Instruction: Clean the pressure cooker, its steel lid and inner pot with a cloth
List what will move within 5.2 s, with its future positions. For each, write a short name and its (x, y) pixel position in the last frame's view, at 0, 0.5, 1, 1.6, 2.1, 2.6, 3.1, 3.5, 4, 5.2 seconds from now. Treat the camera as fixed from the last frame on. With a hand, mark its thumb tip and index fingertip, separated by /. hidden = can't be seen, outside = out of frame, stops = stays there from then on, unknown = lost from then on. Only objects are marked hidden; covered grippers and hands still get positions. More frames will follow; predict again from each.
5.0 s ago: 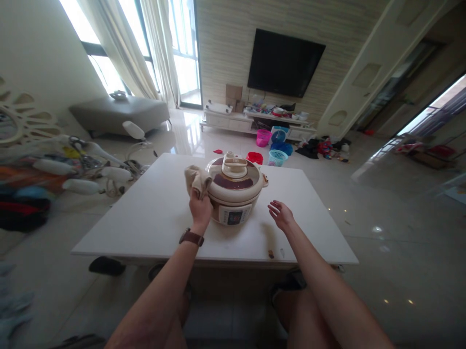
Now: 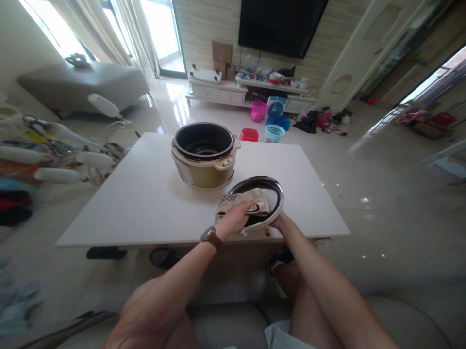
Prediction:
beige patterned cloth: (245, 203) (247, 206) (231, 183) (243, 199) (242, 199) (242, 199) (243, 199) (242, 199) (242, 198) (246, 201)
round steel cooker lid: (252, 204) (254, 207) (251, 206) (248, 207) (248, 207) (248, 207) (248, 206) (248, 207) (247, 206) (241, 207)
left hand: (247, 214)/(259, 203) (250, 220)/(263, 211) (226, 187)/(229, 176) (242, 209)/(246, 201) (242, 209)/(245, 203) (242, 209)/(244, 203) (242, 209)/(244, 204) (242, 209)/(244, 204) (242, 204)/(243, 199) (250, 218)/(261, 210)
right hand: (261, 196)/(256, 197) (283, 191)/(279, 198) (279, 189)/(275, 197) (276, 190)/(272, 197) (276, 190)/(272, 197) (276, 190)/(273, 198) (276, 190)/(272, 197) (276, 190)/(272, 197) (276, 190)/(272, 198) (272, 192)/(269, 199)

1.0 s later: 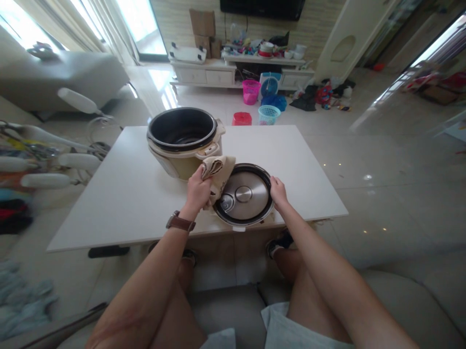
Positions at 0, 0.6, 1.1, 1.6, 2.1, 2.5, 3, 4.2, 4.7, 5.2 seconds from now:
beige patterned cloth: (217, 173) (233, 188) (233, 189) (233, 188) (233, 189) (233, 188) (232, 188) (237, 190) stops
round steel cooker lid: (243, 195) (240, 196) (240, 196) (240, 196) (240, 196) (240, 196) (239, 195) (233, 196) stops
left hand: (211, 178)/(214, 166) (233, 199)/(237, 190) (234, 199)/(236, 192) (233, 199)/(236, 193) (233, 199)/(236, 193) (233, 199)/(235, 194) (232, 194)/(234, 188) (241, 207)/(254, 198) stops

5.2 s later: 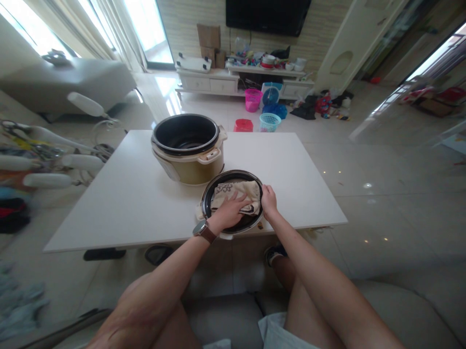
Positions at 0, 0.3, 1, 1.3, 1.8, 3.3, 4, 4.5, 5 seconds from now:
beige patterned cloth: (237, 195) (237, 195) (239, 180) (237, 193) stops
left hand: (241, 212)/(253, 202) (241, 212)/(253, 202) (232, 191)/(237, 180) (240, 208)/(249, 196) stops

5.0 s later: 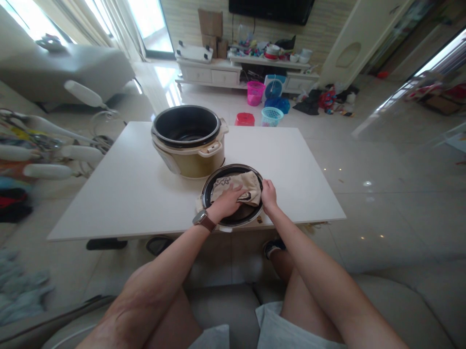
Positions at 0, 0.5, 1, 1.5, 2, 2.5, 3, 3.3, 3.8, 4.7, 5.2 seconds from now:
beige patterned cloth: (237, 188) (237, 188) (237, 188) (237, 187) (237, 187) (238, 194) (237, 169) (239, 189) (240, 195) stops
left hand: (239, 202)/(250, 192) (240, 203)/(249, 191) (239, 202)/(249, 192) (239, 202)/(249, 191) (239, 203)/(249, 192) (239, 207)/(250, 203) (236, 186)/(241, 176) (246, 203)/(253, 196) (245, 209)/(251, 201) stops

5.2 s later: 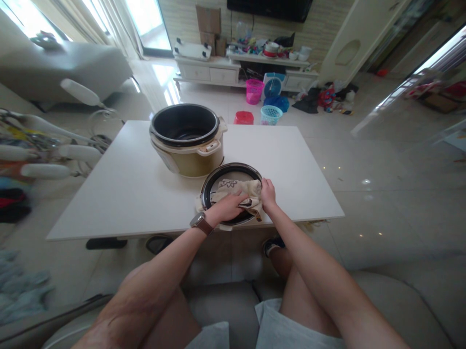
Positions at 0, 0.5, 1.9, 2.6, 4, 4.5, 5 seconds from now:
beige patterned cloth: (239, 193) (239, 193) (239, 193) (239, 193) (237, 185) (233, 195) (227, 171)
left hand: (245, 207)/(251, 201) (245, 207)/(251, 200) (244, 207)/(250, 199) (244, 208)/(250, 199) (241, 201)/(251, 192) (232, 205)/(241, 200) (225, 186)/(231, 175)

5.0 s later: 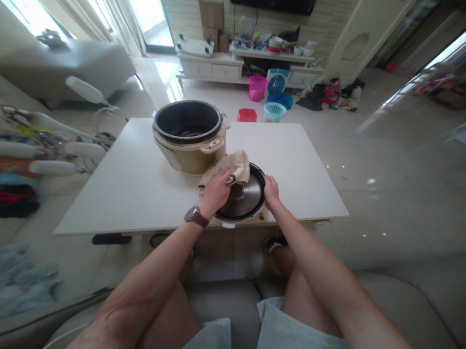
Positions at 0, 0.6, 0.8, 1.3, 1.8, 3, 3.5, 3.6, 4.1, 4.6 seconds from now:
beige patterned cloth: (229, 169) (238, 187) (239, 191) (227, 185) (236, 203) (243, 203) (226, 164) (238, 168) (238, 184) (232, 173)
left hand: (228, 184)/(234, 173) (242, 203)/(252, 197) (236, 196)/(241, 193) (229, 195)/(237, 188) (245, 208)/(241, 206) (249, 207)/(247, 205) (225, 174)/(226, 165) (234, 182)/(238, 172) (245, 199)/(253, 190) (227, 176)/(229, 170)

